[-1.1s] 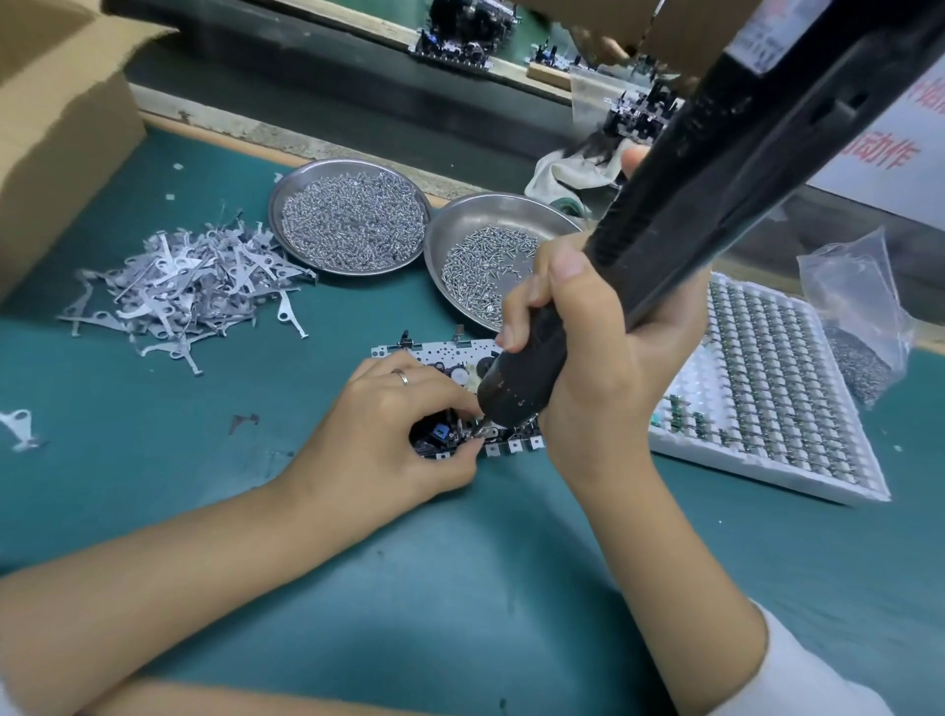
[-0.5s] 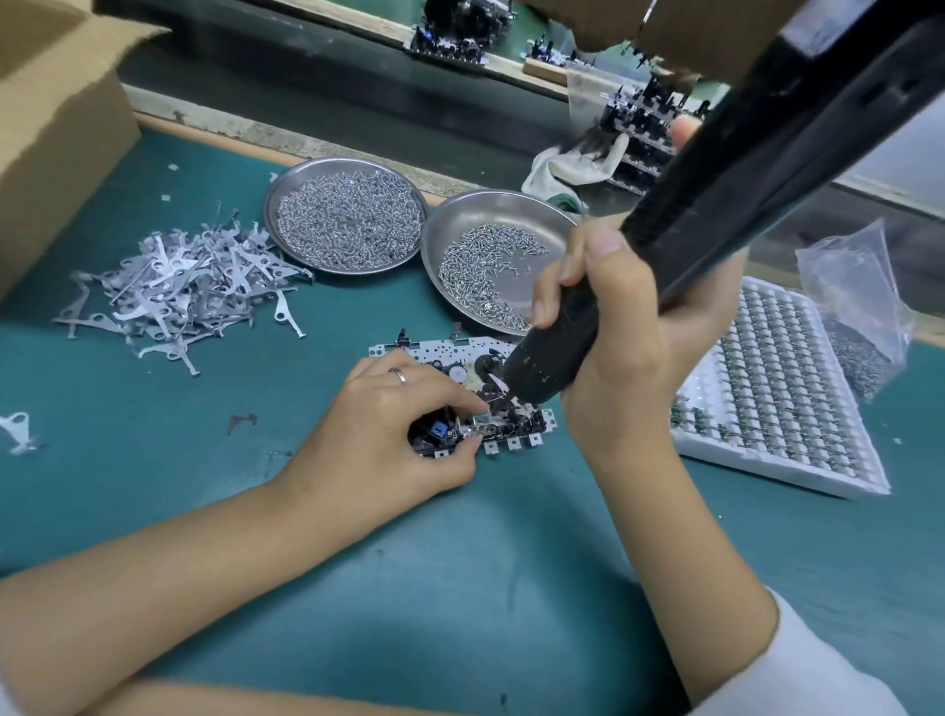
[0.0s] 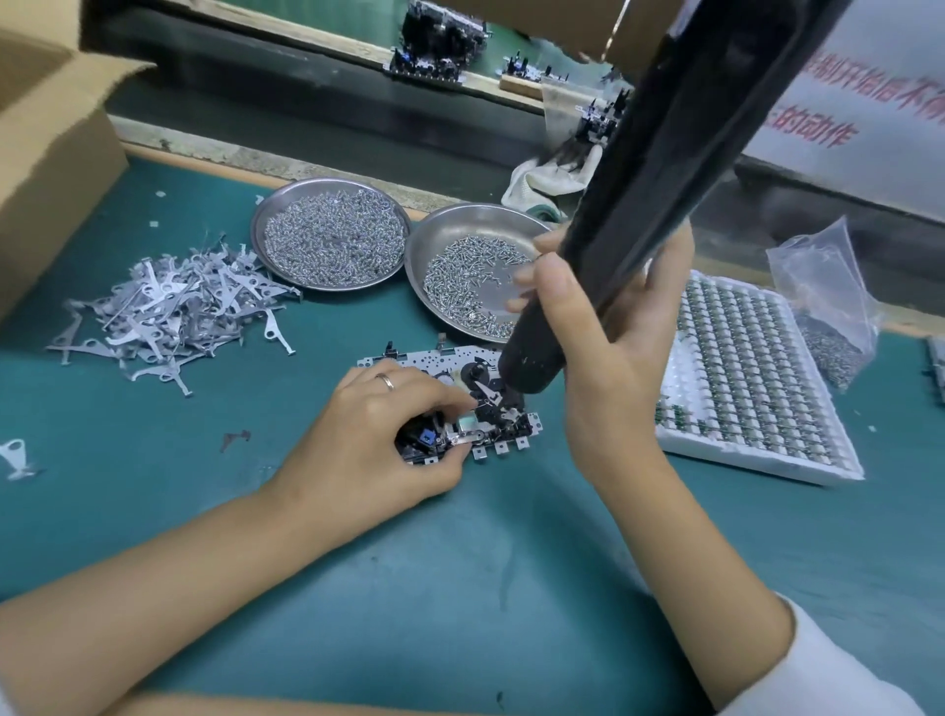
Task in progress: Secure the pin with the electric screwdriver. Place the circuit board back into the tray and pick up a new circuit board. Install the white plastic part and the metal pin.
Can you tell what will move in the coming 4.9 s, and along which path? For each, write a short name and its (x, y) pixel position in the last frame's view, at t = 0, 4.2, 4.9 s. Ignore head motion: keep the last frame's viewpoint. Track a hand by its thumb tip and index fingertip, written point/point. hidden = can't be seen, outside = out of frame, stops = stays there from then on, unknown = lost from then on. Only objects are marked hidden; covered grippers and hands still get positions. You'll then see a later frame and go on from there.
black electric screwdriver: (672, 140) (754, 42) (754, 42)
black and silver circuit board: hidden (592, 72) (442, 413)
left hand: (470, 449)/(476, 409) (509, 81)/(551, 43) (418, 459)/(401, 390)
right hand: (552, 257)/(614, 193) (553, 359)/(608, 278) (459, 464)/(453, 413)

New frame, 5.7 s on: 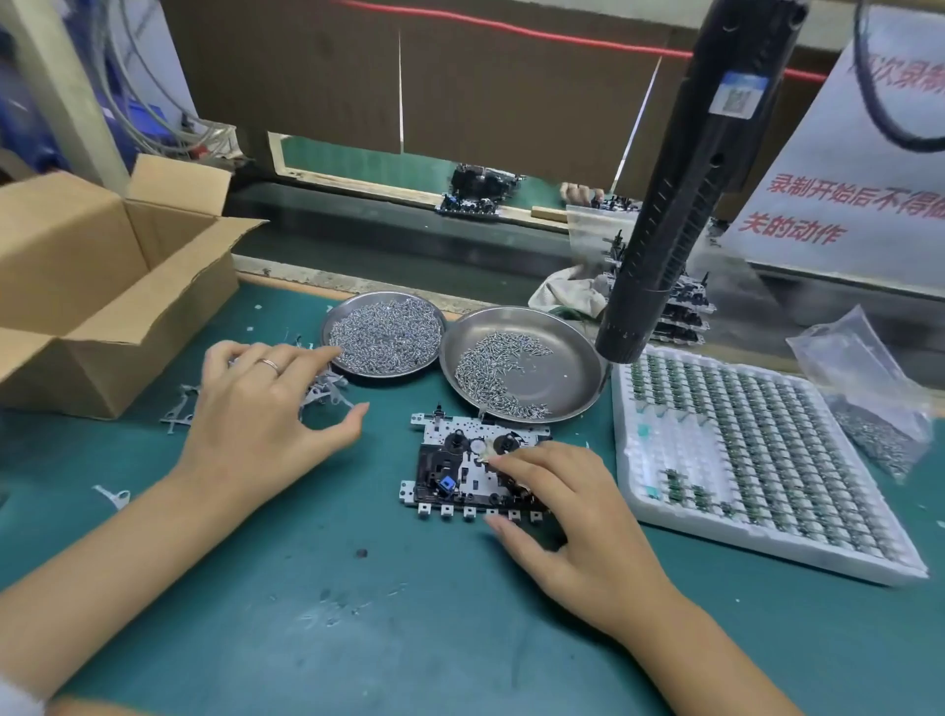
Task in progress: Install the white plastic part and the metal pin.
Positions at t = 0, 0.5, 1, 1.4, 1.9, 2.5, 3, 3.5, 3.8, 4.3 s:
white plastic lever: hidden hidden (289, 416) (475, 433) (502, 438) (484, 470) (478, 481) (476, 479) (478, 480) (484, 481)
left hand: (360, 401)/(328, 359) (333, 420)/(310, 345) (327, 430)/(295, 366) (493, 467)/(481, 392) (507, 444)/(504, 402) (481, 470)/(481, 448) (474, 480)/(487, 452) (468, 483)/(489, 454) (475, 482)/(487, 455) (481, 485)/(491, 453)
right hand: (490, 508)/(489, 459) (518, 485)/(503, 458) (519, 493)/(499, 473) (530, 456)/(509, 432) (516, 449)/(503, 440) (507, 474)/(489, 459) (495, 488)/(483, 472) (516, 498)/(487, 479) (500, 488)/(492, 480) (510, 475)/(498, 469)

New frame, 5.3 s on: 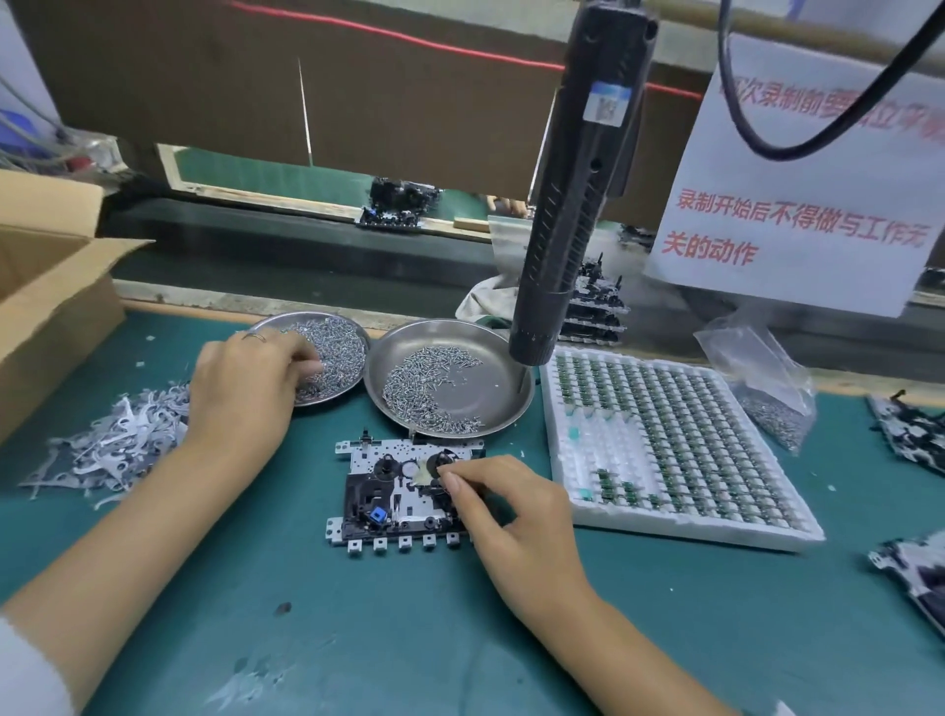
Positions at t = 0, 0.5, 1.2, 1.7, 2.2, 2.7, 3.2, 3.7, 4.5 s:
left hand: (311, 357)/(308, 362) (338, 376)/(331, 370) (418, 410)/(401, 373) (414, 403)/(412, 359) (317, 377)/(322, 366) (430, 408)/(436, 377) (341, 347)/(347, 394) (417, 408)/(418, 392) (430, 424)/(428, 412)
right hand: (451, 477)/(437, 472) (464, 435)/(449, 424) (404, 395)/(391, 415) (415, 392)/(403, 410) (427, 383)/(430, 409) (420, 388)/(418, 416) (453, 401)/(448, 394) (451, 417)/(446, 411) (452, 413)/(448, 400)

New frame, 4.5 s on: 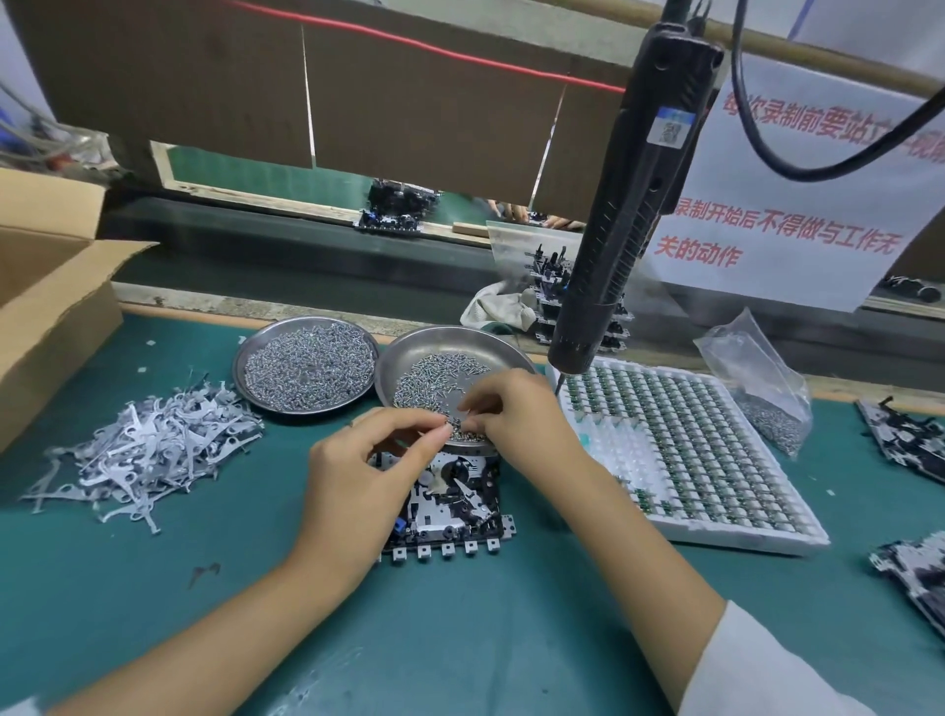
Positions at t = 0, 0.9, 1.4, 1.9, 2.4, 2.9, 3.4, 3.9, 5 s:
small green and silver component: hidden hidden hidden hidden (619, 408) (481, 435) (481, 444) (482, 452) (427, 513)
left hand: (450, 433)/(449, 421) (457, 439)/(453, 424) (479, 455)/(475, 431) (435, 419)/(443, 404) (438, 419)/(444, 401) (467, 450)/(473, 420) (475, 456)/(484, 427) (482, 458)/(489, 433) (414, 479)/(434, 472)
right hand: (463, 420)/(459, 407) (470, 435)/(465, 406) (478, 453)/(467, 420) (655, 420)/(622, 404) (649, 408)/(615, 394) (499, 460)/(496, 444) (483, 458)/(481, 428) (484, 459)/(478, 429) (434, 530)/(424, 521)

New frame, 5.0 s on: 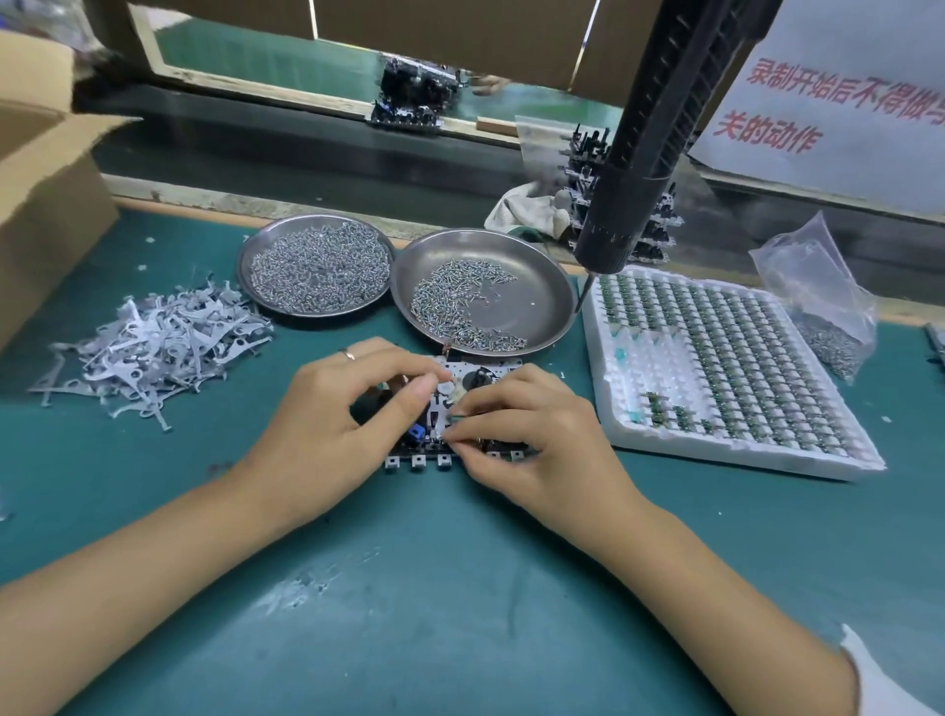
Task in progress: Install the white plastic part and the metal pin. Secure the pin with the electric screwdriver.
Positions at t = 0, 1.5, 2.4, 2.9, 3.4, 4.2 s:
black electric screwdriver: (667, 81) (615, 134) (621, 139) (612, 146) (606, 146) (626, 107)
small green and silver component: (447, 421) (469, 431) (464, 432) stops
left hand: (434, 383)/(455, 377) (463, 449)/(469, 418) (461, 449)/(461, 419) (459, 449)/(460, 422) (457, 448)/(459, 422) (468, 451)/(473, 408)
right hand: (455, 438)/(445, 429) (509, 163)/(544, 174) (491, 200)/(533, 211) (485, 206)/(514, 205) (482, 210)/(510, 209) (543, 235)/(605, 186)

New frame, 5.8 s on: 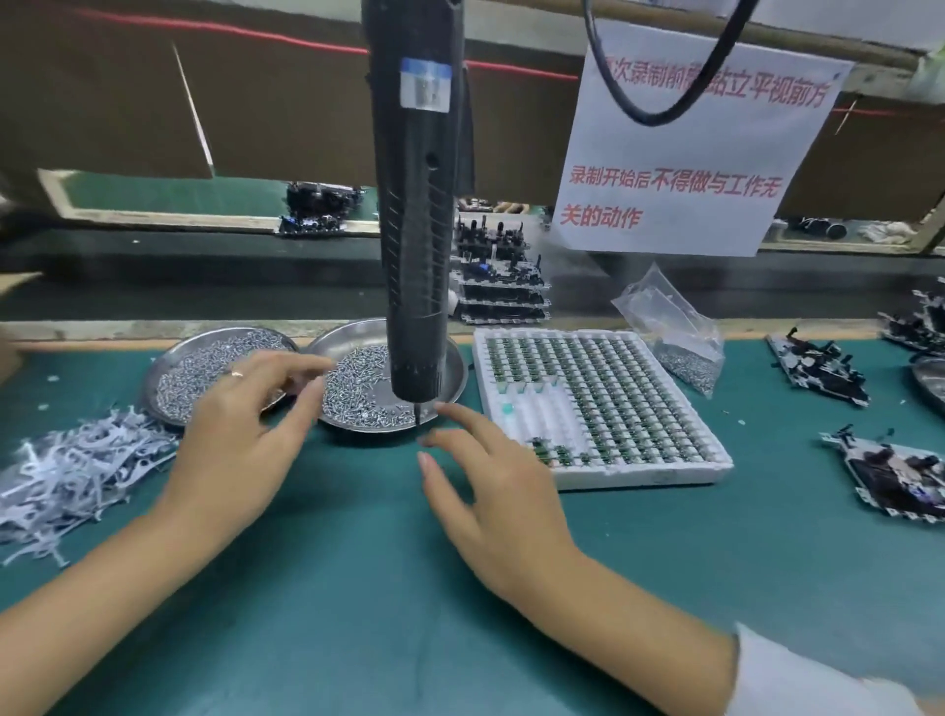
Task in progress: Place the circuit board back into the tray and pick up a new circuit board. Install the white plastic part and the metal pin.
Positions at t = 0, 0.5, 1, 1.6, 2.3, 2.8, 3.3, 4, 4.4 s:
black and silver circuit board: (499, 275) (505, 270) (470, 216) (341, 497) (326, 510) stops
white plastic lever: hidden hidden hidden hidden hidden hidden (346, 463) (335, 516) (334, 520)
left hand: (328, 384)/(337, 370) (506, 276)/(500, 246) (438, 236)/(429, 206) (288, 551)/(278, 491) (135, 447)/(136, 448) (285, 456)/(273, 404) (325, 472)/(333, 463) (339, 519)/(329, 506) (338, 525)/(329, 508)
right hand: (429, 457)/(424, 440) (403, 460)/(384, 441) (421, 449)/(400, 417) (424, 440)/(410, 396) (357, 554)/(346, 497) (355, 455)/(336, 418) (369, 452)/(367, 436) (361, 511)/(340, 503) (358, 536)/(338, 516)

